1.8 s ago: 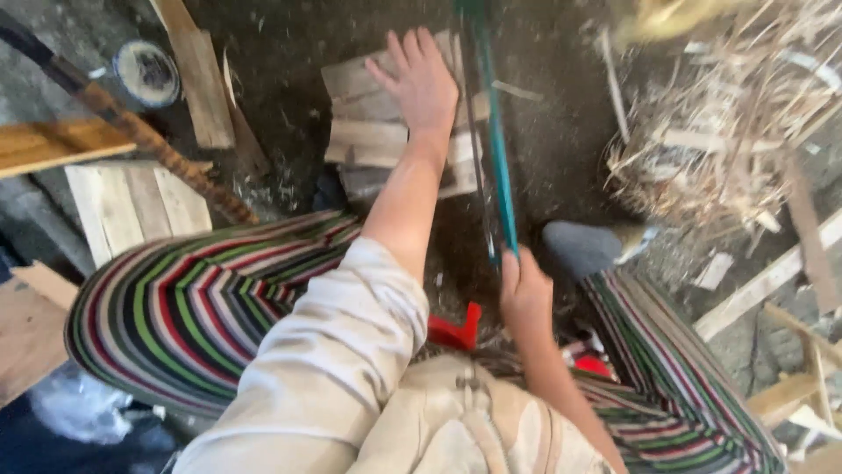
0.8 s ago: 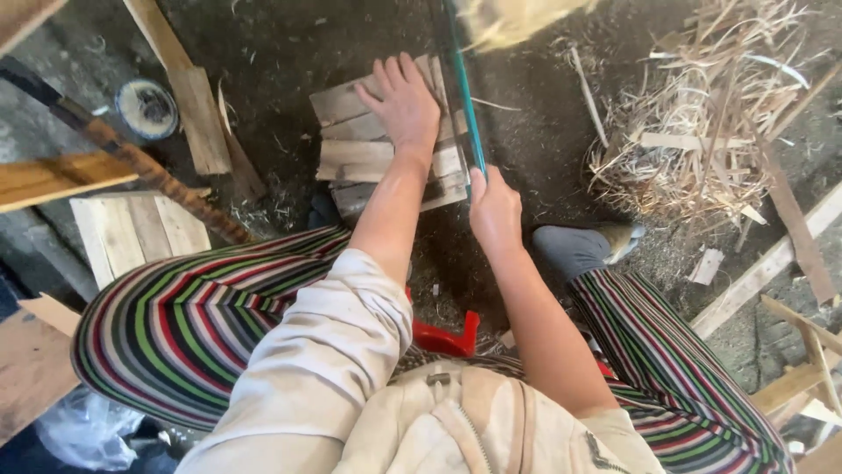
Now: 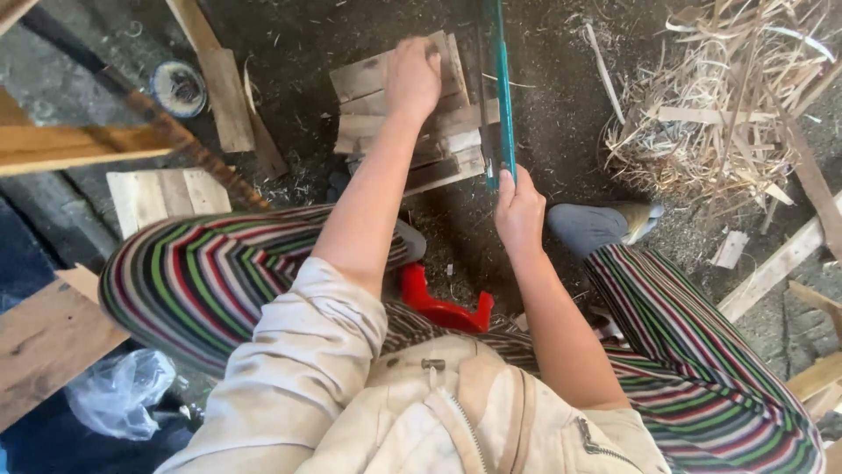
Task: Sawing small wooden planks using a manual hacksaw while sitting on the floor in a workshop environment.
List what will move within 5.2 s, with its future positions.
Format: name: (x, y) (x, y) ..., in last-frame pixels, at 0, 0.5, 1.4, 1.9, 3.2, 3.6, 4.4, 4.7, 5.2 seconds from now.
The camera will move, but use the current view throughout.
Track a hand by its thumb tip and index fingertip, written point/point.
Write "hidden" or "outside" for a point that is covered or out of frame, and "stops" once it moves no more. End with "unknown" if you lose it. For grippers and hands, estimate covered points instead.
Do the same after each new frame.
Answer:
teal hacksaw: (501, 99) (489, 110) (490, 114) (487, 117) (499, 127) (500, 120) (494, 115) (492, 115) (498, 112)
dark wooden slat: hidden (420, 193) (451, 194) (449, 200) (483, 200) (460, 206) (382, 131) (382, 131) (393, 115)
grey-brown wooden slat: hidden hidden hidden hidden hidden hidden (426, 203) (471, 202) (460, 210)
short wide pale plank: (362, 132) (391, 146) stops
left hand: (431, 59)/(428, 48) (407, 152)/(384, 131) (439, 182)/(437, 170) (437, 183)/(438, 178) (467, 213)/(463, 210) (451, 208)/(448, 208) (463, 202)/(465, 188) (457, 197)/(454, 199) (376, 140)/(370, 122)
right hand: (508, 177)/(506, 167) (498, 185)/(493, 185) (503, 185)/(508, 190) (496, 186)/(501, 191) (507, 194)/(519, 193) (502, 182)/(506, 182) (498, 177)/(499, 177) (496, 177)/(496, 179) (502, 184)/(502, 181)

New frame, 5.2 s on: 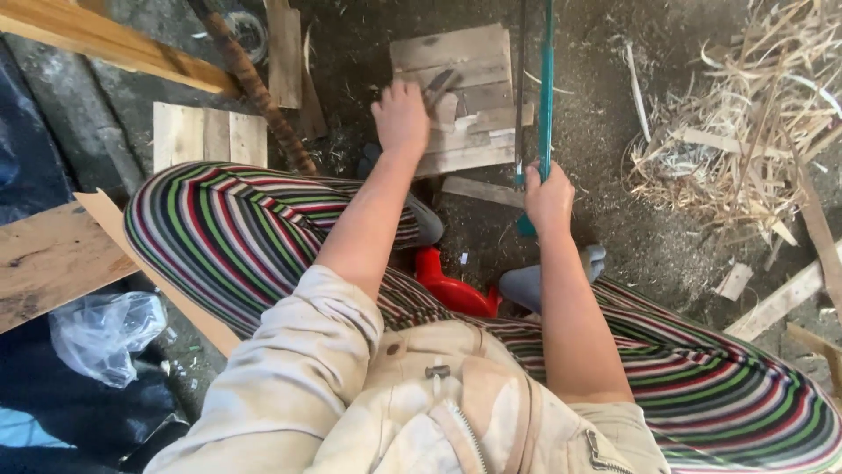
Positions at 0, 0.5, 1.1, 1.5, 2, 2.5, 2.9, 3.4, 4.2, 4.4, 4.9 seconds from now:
teal hacksaw: (543, 99) (541, 105) (536, 106) (527, 139) (540, 162) (537, 158) (544, 162) (532, 154) (533, 144) (533, 169) (528, 169)
dark wooden slat: (434, 88) (446, 76) (430, 75) stops
left hand: (414, 110)/(411, 91) (427, 78)/(435, 68) (493, 126)/(491, 100) (483, 124)/(483, 104) (498, 129)/(492, 130) (493, 125)/(486, 122) (496, 128)/(490, 128) (491, 121)/(490, 116) (488, 129)/(486, 122) (495, 114)/(490, 110) (480, 122)/(481, 112)
right hand: (534, 173)/(534, 170) (533, 182)/(531, 180) (527, 176)/(528, 179) (523, 241)/(526, 247) (532, 240)/(536, 239) (533, 246)/(538, 247) (540, 258)/(539, 250) (532, 254)/(532, 244) (536, 244)/(539, 237) (536, 280)/(540, 269) (533, 280)/(537, 267)

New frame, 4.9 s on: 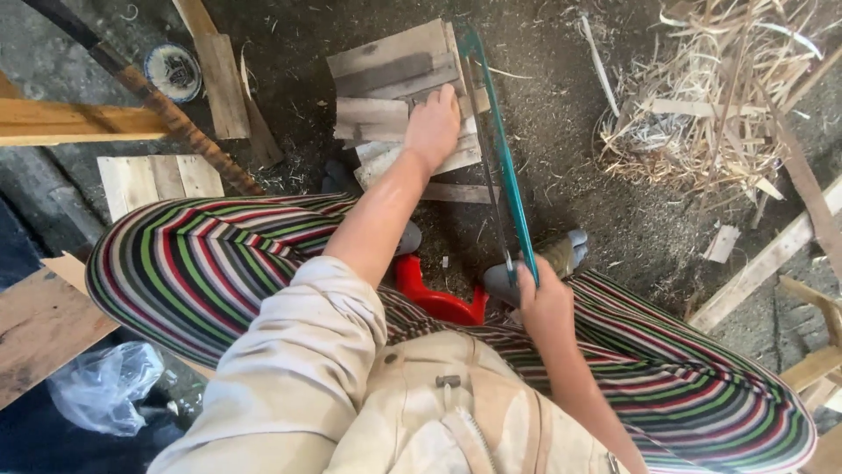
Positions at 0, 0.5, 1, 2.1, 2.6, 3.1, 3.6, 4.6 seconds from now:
teal hacksaw: (500, 158) (487, 69) (493, 81) (503, 145) (496, 95) (491, 105) (497, 148) (494, 116)
right hand: (522, 273)/(525, 257) (489, 151)/(493, 146) (494, 161)/(497, 159) (517, 252)/(518, 249) (501, 187)/(503, 185) (497, 197)/(499, 188) (513, 253)/(515, 242) (500, 214)/(504, 206)

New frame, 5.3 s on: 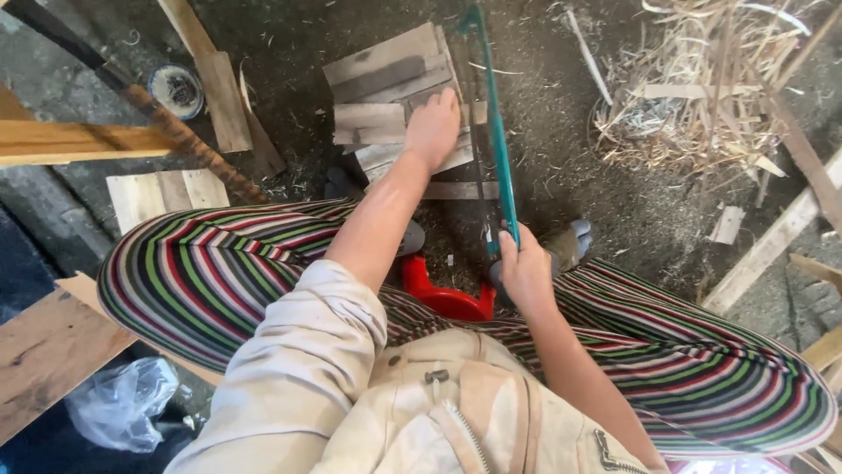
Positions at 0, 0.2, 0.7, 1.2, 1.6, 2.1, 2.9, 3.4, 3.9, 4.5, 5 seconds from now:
teal hacksaw: (495, 134) (493, 124) (493, 127) (501, 137) (557, 132) (586, 139) (587, 149) (631, 157) (706, 161) (696, 168) (696, 171)
small tan wooden strip: (470, 115) (468, 109) (469, 105) (471, 108) (465, 120) hidden hidden (511, 139) stops
left hand: (450, 110)/(447, 107) (450, 113)/(449, 107) (452, 102)/(446, 99) (456, 106)/(453, 102) (464, 95)/(461, 86) (510, 98)/(509, 94) (514, 109)/(513, 93) (489, 89)/(551, 101) (572, 260)/(572, 254) (564, 278)/(585, 283) (547, 259)/(564, 266)
right hand: (507, 236)/(504, 227) (506, 219)/(504, 214) (512, 233)/(514, 219) (517, 226)/(514, 218) (592, 276)/(565, 257) (595, 293)/(570, 268) (594, 290)/(566, 265) (627, 270)/(591, 241) (677, 246)/(650, 210) (672, 259)/(642, 222) (673, 260)/(644, 223)

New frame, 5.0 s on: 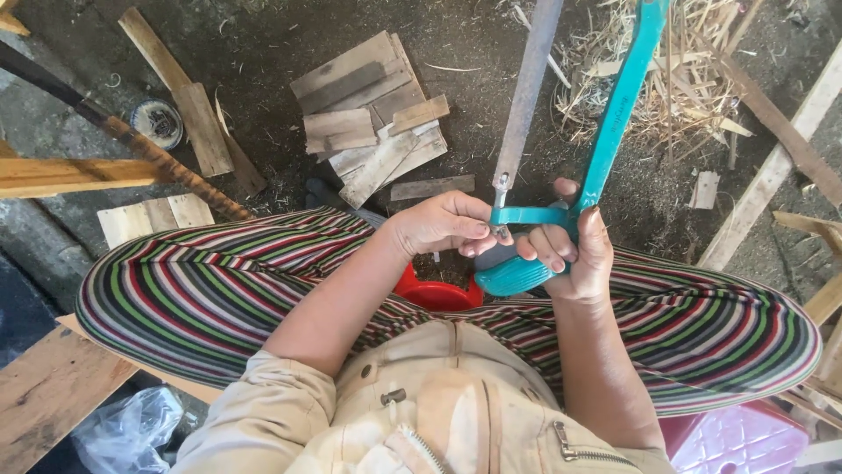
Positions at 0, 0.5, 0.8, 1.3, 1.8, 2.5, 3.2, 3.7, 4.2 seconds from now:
teal hacksaw: (605, 121) (598, 122) (535, 119) (519, 124) (524, 128) (585, 127) (571, 121) (458, 112) (444, 102)
small tan wooden strip: (420, 113) (420, 113) (420, 113) (420, 113) (420, 113) (420, 113) (420, 113) (410, 101) (409, 94)
left hand: (487, 229)/(504, 233) (480, 191)/(500, 154) (491, 105)/(479, 111) (462, 95)/(455, 122) (467, 101)/(467, 116) (500, 218)/(487, 214) (490, 221)/(482, 212) (399, 111)/(397, 95) (401, 111)/(398, 105)
right hand: (600, 211)/(568, 179) (586, 217)/(557, 182) (520, 216)/(508, 192) (512, 215)/(501, 192) (516, 212)/(507, 190) (567, 209)/(549, 182) (557, 205)/(539, 180) (478, 203)/(478, 188) (468, 199)/(466, 187)

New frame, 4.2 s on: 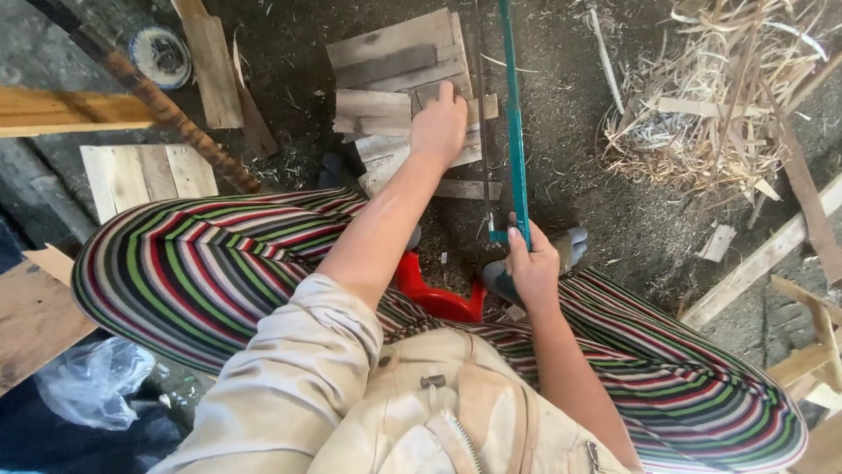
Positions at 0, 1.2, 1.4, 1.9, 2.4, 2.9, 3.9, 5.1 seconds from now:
teal hacksaw: (510, 125) (511, 128) (510, 133) (514, 137) (511, 139) (519, 147) (641, 150) (615, 139)
small tan wooden strip: (475, 109) (479, 102) (481, 100) (475, 109) (467, 100) (445, 124) (436, 129) (436, 129)
left hand: (454, 117)/(452, 110) (455, 114)/(454, 112) (468, 104)/(460, 104) (459, 105)/(451, 103) (441, 98)/(435, 101) (446, 112)/(432, 132) (516, 242)/(523, 237) (528, 237)/(507, 247)
right hand: (514, 234)/(512, 219) (518, 241)/(517, 228) (516, 237)/(517, 224) (518, 240)/(516, 227) (516, 241)/(512, 224) (530, 243)/(522, 221) (619, 234)/(596, 203) (592, 223)/(575, 198)

